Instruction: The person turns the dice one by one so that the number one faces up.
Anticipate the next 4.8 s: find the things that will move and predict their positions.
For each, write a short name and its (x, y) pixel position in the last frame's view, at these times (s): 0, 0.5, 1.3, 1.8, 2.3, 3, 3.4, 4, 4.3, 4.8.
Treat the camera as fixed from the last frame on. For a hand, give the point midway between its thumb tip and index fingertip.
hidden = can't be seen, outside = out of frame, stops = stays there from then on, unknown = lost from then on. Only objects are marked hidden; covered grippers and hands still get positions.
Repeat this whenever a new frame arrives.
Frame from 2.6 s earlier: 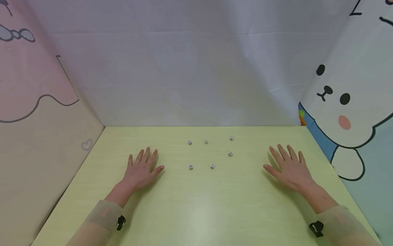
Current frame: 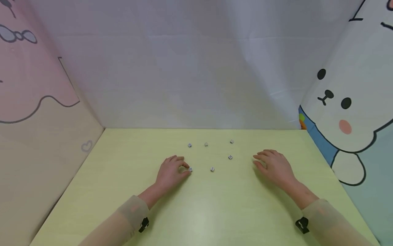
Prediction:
small white die: (232, 141) (232, 141) (232, 141) (232, 141) (232, 141) (232, 141) (233, 141) (245, 147) (249, 157) (247, 164)
right hand: (254, 160) (254, 160) (250, 152) (240, 143) (236, 140) (233, 141) (232, 141) (245, 147) (249, 157) (247, 165)

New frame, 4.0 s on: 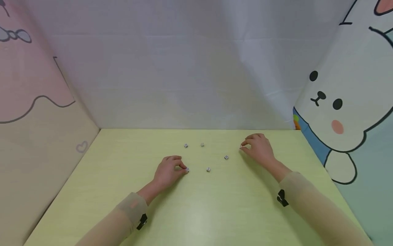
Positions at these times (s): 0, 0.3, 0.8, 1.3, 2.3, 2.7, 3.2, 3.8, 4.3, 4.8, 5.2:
small white die: (241, 147) (244, 157) (242, 164) (242, 164) (242, 164) (242, 164) (241, 164) (240, 162) (240, 164) stops
right hand: (241, 147) (244, 157) (242, 165) (244, 164) (243, 164) (242, 164) (242, 165) (241, 162) (241, 164) stops

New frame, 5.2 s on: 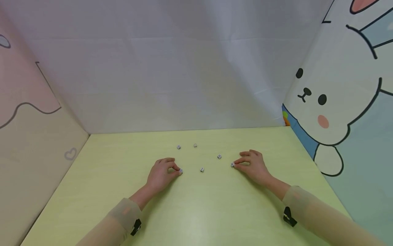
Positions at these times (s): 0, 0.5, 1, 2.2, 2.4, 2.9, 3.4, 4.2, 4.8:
right hand: (234, 165) (235, 166) (236, 167) (243, 161) (242, 162) (239, 165) stops

